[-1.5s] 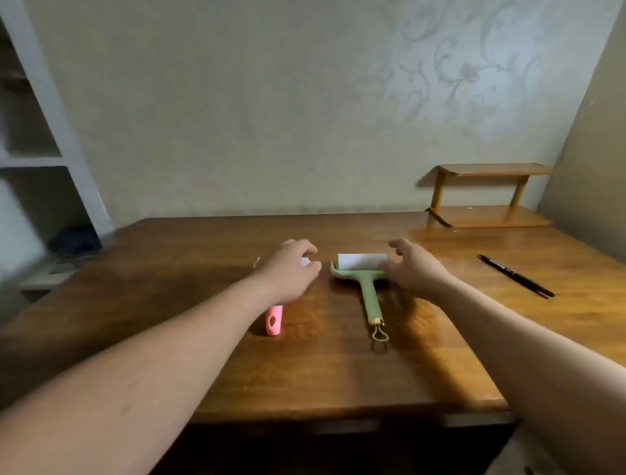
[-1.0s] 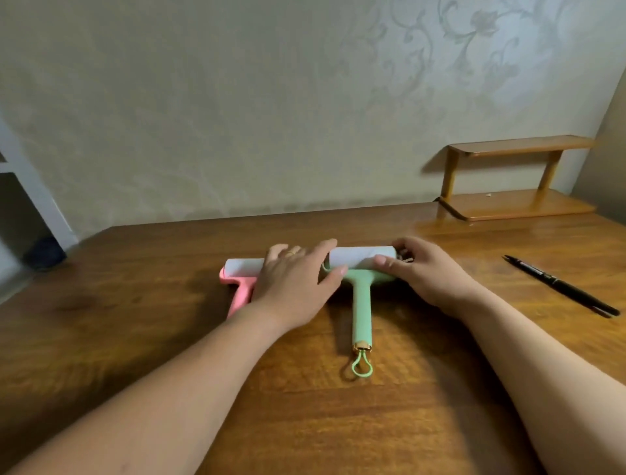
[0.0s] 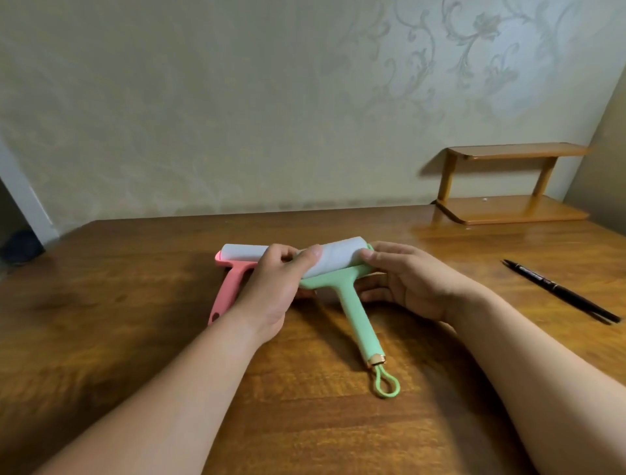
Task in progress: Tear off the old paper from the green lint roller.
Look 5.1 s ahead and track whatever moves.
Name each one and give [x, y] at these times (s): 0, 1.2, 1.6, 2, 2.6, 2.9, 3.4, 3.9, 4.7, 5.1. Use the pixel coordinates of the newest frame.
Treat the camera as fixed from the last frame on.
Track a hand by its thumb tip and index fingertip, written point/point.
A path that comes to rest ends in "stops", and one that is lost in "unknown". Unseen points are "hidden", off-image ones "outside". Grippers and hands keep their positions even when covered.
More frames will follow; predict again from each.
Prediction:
green lint roller: [339, 273] [337, 243] [341, 248] [344, 242] [336, 243] [334, 241] [332, 240] [332, 236] [348, 221] [346, 223]
left hand: [318, 242]/[307, 253] [336, 241]/[320, 235] [329, 232]/[319, 235] [319, 231]/[322, 231] [309, 237]/[318, 233] [316, 233]/[320, 228] [312, 238]/[311, 228] [320, 239]/[318, 227] [334, 256]/[322, 255] [331, 254]/[321, 260]
right hand: [361, 255]/[347, 258] [339, 244]/[334, 271] [351, 246]/[327, 261] [351, 247]/[333, 254] [348, 244]/[334, 254] [344, 245]/[338, 254] [346, 246]/[338, 257] [344, 243]/[340, 250] [357, 232]/[342, 241] [353, 235]/[348, 239]

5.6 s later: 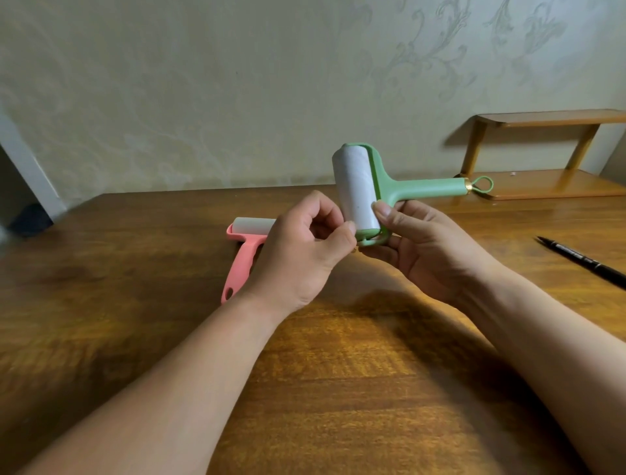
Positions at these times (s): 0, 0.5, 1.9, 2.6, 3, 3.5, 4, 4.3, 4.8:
green lint roller: [370, 191] [369, 195] [365, 201] [365, 206] [363, 208] [365, 205] [362, 212] [361, 212] [367, 196]
left hand: [349, 229]/[340, 231] [353, 232]/[344, 238] [346, 235]/[345, 244] [349, 237]/[347, 248] [346, 240]/[345, 252] [340, 230]/[349, 245] [350, 244]/[348, 259] [343, 245]/[345, 260] [352, 229]/[347, 243]
right hand: [380, 208]/[374, 215] [378, 208]/[380, 218] [368, 212]/[373, 221] [370, 216]/[370, 225] [366, 218]/[372, 228] [371, 214]/[369, 225] [366, 220]/[374, 230] [364, 220]/[370, 229] [378, 208]/[374, 217]

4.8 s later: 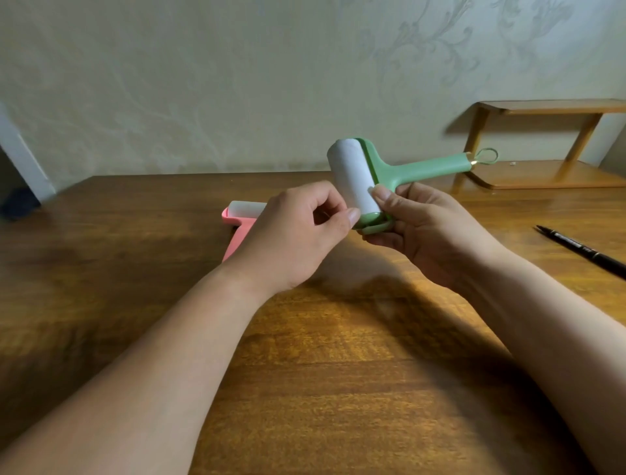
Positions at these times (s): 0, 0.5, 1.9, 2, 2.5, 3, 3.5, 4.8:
green lint roller: [368, 178] [370, 177] [372, 170] [375, 168] [378, 165] [381, 160] [381, 176] [362, 175]
torn strip of white paper: hidden hidden hidden hidden hidden [349, 188] hidden [325, 194]
left hand: [352, 212]/[346, 226] [345, 208]/[345, 220] [332, 208]/[333, 216] [332, 198]/[337, 209] [340, 197]/[342, 207] [343, 186]/[329, 186] [354, 203]/[348, 213] [346, 189]/[318, 175]
right hand: [379, 190]/[374, 201] [379, 187]/[370, 197] [376, 185]/[376, 197] [380, 184]/[379, 195] [382, 182]/[376, 191] [388, 184]/[357, 184] [389, 174]/[353, 191] [395, 170]/[380, 188]

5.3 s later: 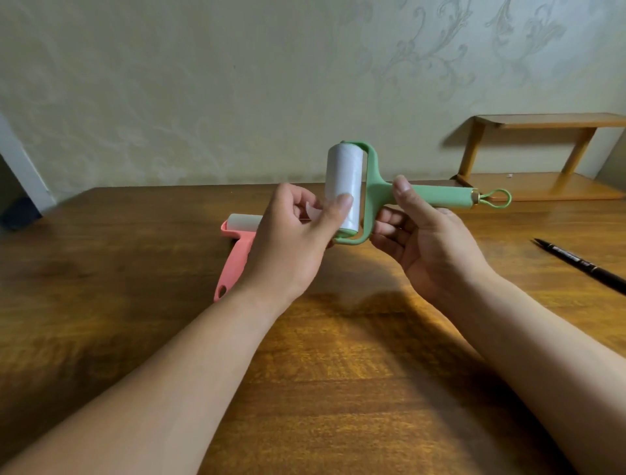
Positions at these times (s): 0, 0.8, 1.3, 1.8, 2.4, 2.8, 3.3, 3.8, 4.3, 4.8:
green lint roller: [362, 192] [360, 199] [381, 205] [375, 207] [396, 199] [389, 203] [356, 206] [333, 173] [358, 173] [355, 170]
torn strip of white paper: [313, 211] [327, 224] [333, 212] [319, 228] [362, 268] [352, 292] stops
left hand: [341, 193]/[321, 201] [367, 220]/[335, 207] [349, 210]/[335, 225] [317, 194]/[317, 224] [355, 247]/[354, 267] [361, 263]/[352, 273] [364, 221]/[351, 207] [312, 189]/[336, 173] [348, 188]/[331, 172] [325, 180]/[343, 181]
right hand: [394, 184]/[383, 200] [383, 179]/[380, 212] [374, 189]/[377, 204] [391, 196]/[377, 197] [390, 178]/[400, 192] [381, 185]/[396, 195] [383, 175]/[361, 205] [384, 182]/[369, 207] [376, 191]/[357, 200] [379, 191]/[354, 198]

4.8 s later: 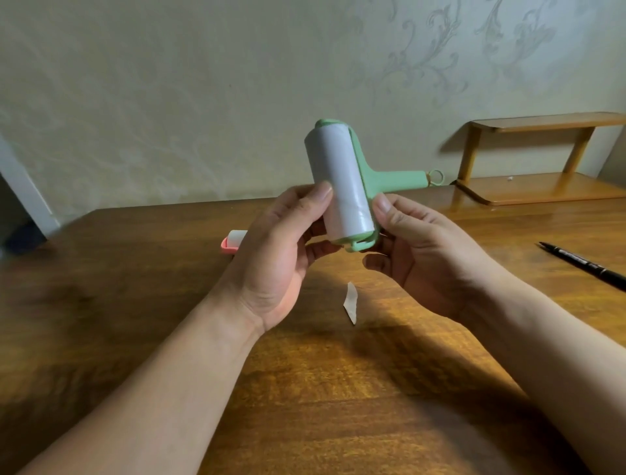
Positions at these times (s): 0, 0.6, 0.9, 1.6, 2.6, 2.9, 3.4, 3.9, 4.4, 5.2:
green lint roller: [351, 184] [356, 186] [353, 188] [353, 196] [338, 227] [343, 230] stops
left hand: [321, 196]/[340, 195] [302, 179]/[333, 180] [308, 180]/[323, 186] [314, 191]/[331, 186] [347, 212]/[336, 192] [363, 214]/[339, 191] [368, 218]/[343, 190] [370, 218]/[343, 190] [372, 218]/[344, 194] [373, 219]/[350, 185]
right hand: [376, 204]/[352, 211] [375, 203]/[372, 212] [374, 204]/[373, 213] [376, 212]/[371, 215] [376, 200]/[374, 206] [372, 205]/[369, 206] [374, 192]/[374, 208] [377, 195]/[372, 208] [383, 197]/[375, 212] [382, 198]/[374, 216]

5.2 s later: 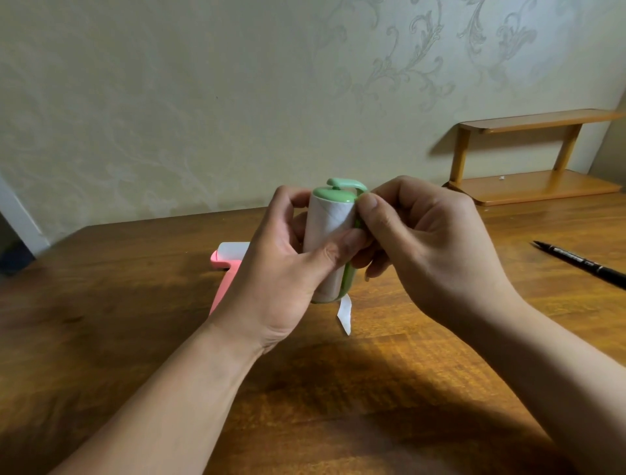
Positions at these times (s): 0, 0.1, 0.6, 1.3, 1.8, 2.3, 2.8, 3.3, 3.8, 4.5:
green lint roller: [332, 240] [335, 241] [333, 240] [324, 228] [328, 231] [326, 230] [326, 232] [325, 228] [319, 222] [317, 217]
left hand: [359, 226]/[336, 192] [363, 228]/[337, 198] [352, 224]/[328, 199] [352, 215]/[319, 180] [355, 219]/[322, 184] [353, 218]/[324, 183] [354, 219]/[323, 184] [352, 216]/[324, 180] [345, 216]/[311, 171] [341, 231]/[311, 184]
right hand: [369, 205]/[361, 223] [372, 203]/[364, 221] [364, 203]/[368, 206] [355, 214]/[352, 223] [359, 216]/[359, 225] [360, 204]/[354, 219] [365, 204]/[353, 221] [359, 208]/[352, 220] [360, 215]/[352, 222] [360, 219]/[355, 226]

